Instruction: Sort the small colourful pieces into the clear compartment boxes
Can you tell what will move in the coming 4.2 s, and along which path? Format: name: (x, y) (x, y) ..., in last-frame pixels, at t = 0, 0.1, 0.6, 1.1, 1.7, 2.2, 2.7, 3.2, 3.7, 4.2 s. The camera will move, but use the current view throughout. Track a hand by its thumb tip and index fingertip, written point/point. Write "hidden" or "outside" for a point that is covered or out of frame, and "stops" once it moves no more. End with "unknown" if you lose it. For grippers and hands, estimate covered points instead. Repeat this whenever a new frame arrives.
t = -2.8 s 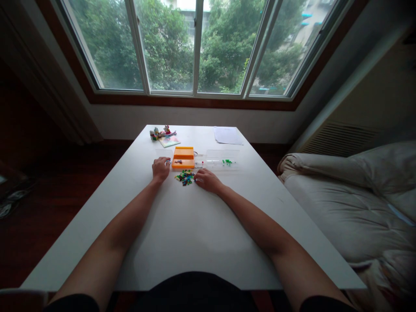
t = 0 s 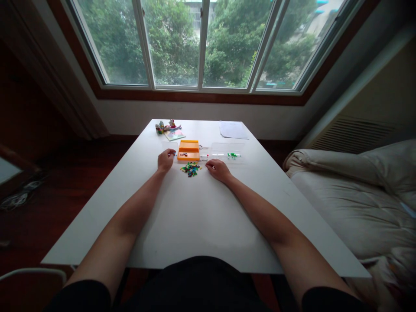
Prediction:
small blue piece: hidden hidden hidden hidden hidden hidden hidden (187, 164) (176, 156) (176, 155)
left hand: (172, 156)/(176, 153) (177, 159)/(180, 157) (183, 167)/(185, 166) (183, 167)/(186, 167) (183, 168)/(186, 168) (185, 170)/(187, 169) (184, 170)/(188, 169) (187, 167)/(188, 167) (175, 152)/(175, 152) (175, 154)/(176, 152)

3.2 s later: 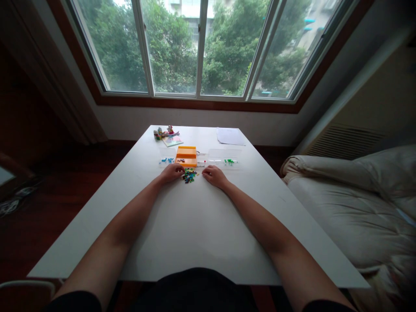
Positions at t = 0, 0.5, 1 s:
small blue piece: (183, 171) (172, 162) (172, 162)
left hand: (183, 173)/(184, 173) (171, 159)/(171, 159) (172, 161)/(173, 158)

